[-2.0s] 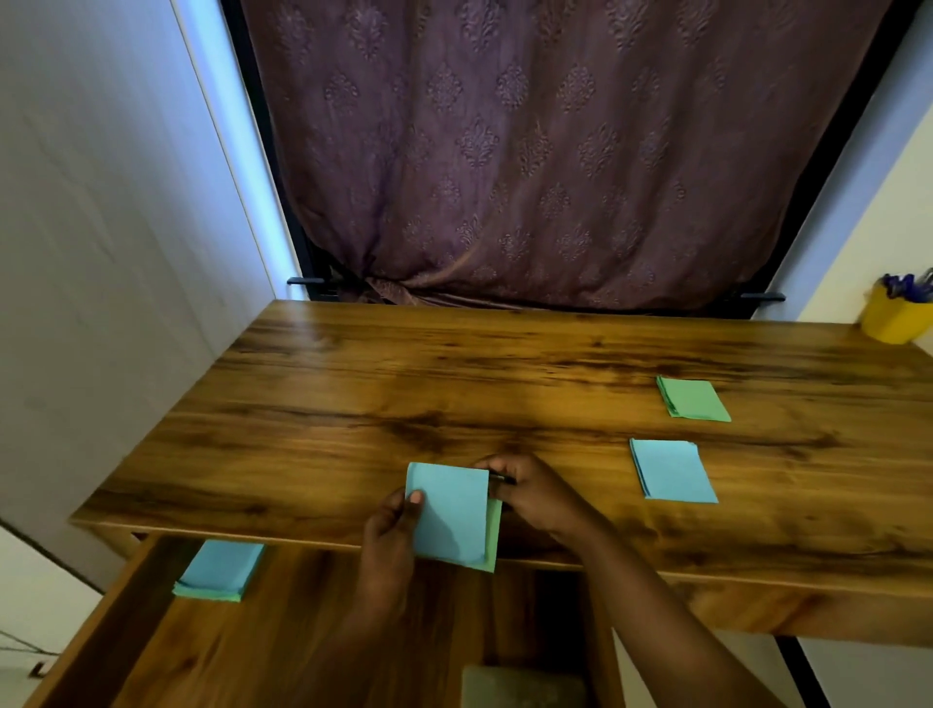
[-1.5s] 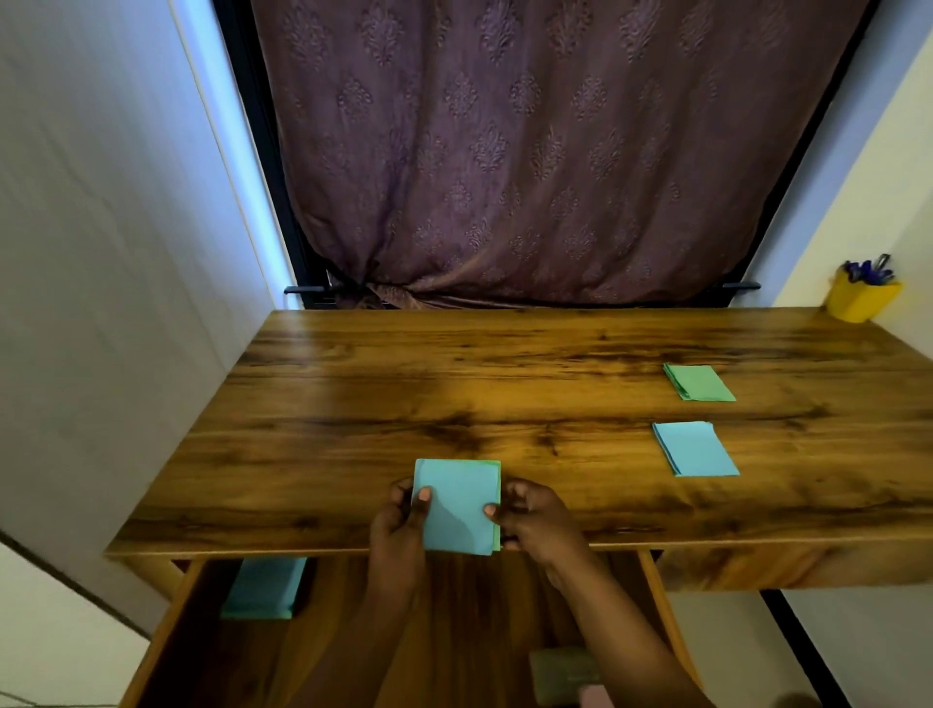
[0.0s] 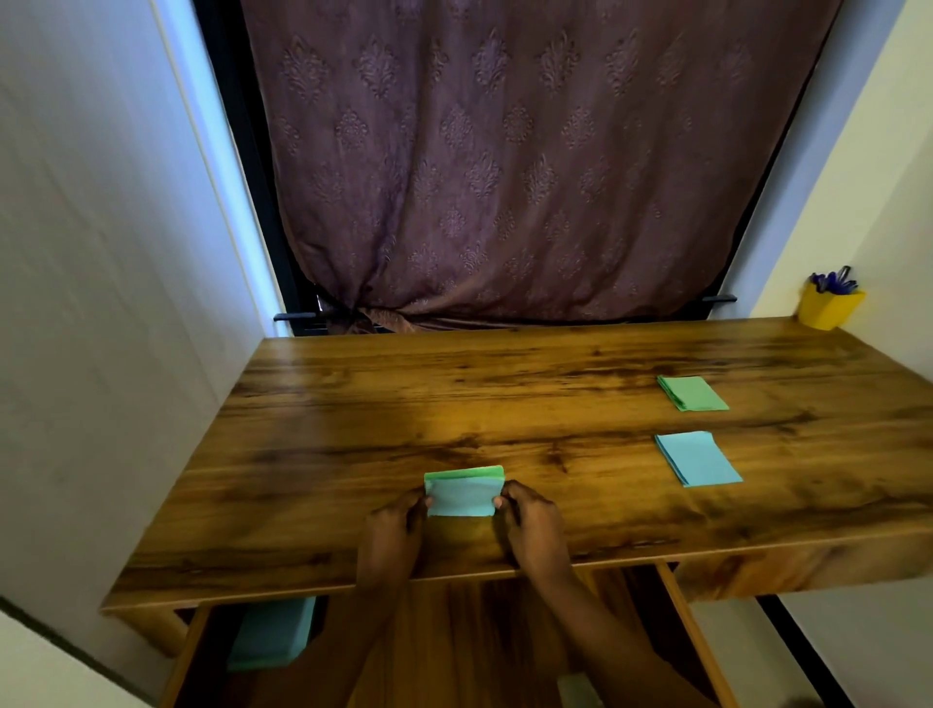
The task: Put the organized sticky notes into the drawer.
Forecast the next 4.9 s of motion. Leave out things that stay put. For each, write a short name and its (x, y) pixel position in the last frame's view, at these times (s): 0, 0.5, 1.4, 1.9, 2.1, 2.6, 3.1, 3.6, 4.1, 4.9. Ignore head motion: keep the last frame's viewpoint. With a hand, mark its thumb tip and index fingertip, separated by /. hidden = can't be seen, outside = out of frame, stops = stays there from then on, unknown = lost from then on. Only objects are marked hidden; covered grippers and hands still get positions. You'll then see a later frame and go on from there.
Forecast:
blue and green sticky note stack: (464, 492) (424, 550) (364, 618) (360, 607) (359, 610) (355, 616) (347, 625) stops
left hand: (427, 502)/(430, 491) (388, 565)/(389, 553) outside outside outside outside (452, 606)/(439, 565) (638, 465)/(626, 441) (642, 414)/(624, 393) (663, 384)/(637, 367)
right hand: (499, 497)/(496, 488) (463, 557)/(459, 543) (390, 631)/(391, 626) (382, 617)/(393, 610) (383, 619)/(392, 613) (385, 630)/(392, 622) (545, 553)/(535, 541) (728, 440)/(728, 437) (695, 407)/(688, 371) (724, 369)/(721, 354)

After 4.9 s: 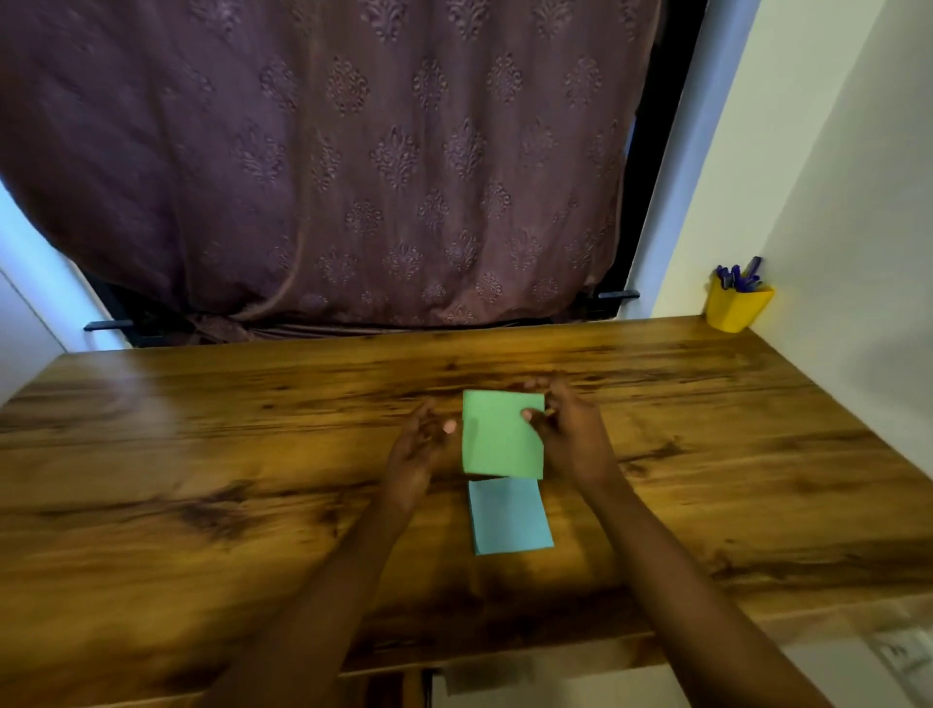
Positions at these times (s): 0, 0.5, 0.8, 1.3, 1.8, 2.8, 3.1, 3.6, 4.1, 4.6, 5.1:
green sticky note stack: (503, 434) (409, 528) (399, 545) (408, 549) (416, 547) (430, 518) hidden hidden hidden hidden hidden
blue sticky note stack: (509, 515) (509, 512) (508, 514) (472, 511) (423, 546) (432, 540) (334, 587) outside outside outside outside
left hand: (451, 428)/(435, 401) (389, 510)/(383, 504) (362, 535)/(366, 520) (385, 537)/(403, 526) (398, 543)/(401, 520) (395, 546)/(400, 520) (310, 600)/(327, 584) outside outside outside outside
right hand: (528, 407)/(528, 387) (516, 521)/(513, 459) (518, 531)/(519, 472) (505, 498)/(505, 485) (456, 531)/(465, 508) (464, 541)/(467, 530) (394, 585)/(391, 564) outside outside outside outside

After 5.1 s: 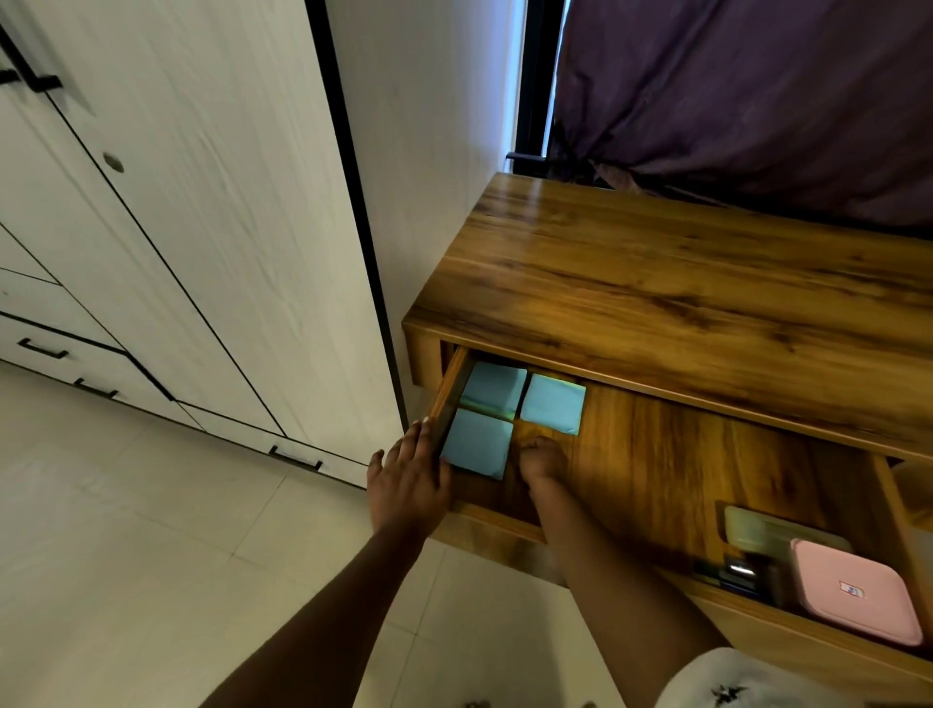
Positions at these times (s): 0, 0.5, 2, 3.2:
wooden desk drawer: (656, 485) (656, 485) (630, 431) (637, 414)
left hand: (447, 454)/(425, 417) (446, 455)/(423, 417) (600, 407)/(583, 360) (640, 385)/(619, 341)
right hand: (520, 450)/(513, 445) (528, 449)/(525, 436) (653, 439)/(691, 380) (689, 388)/(690, 363)

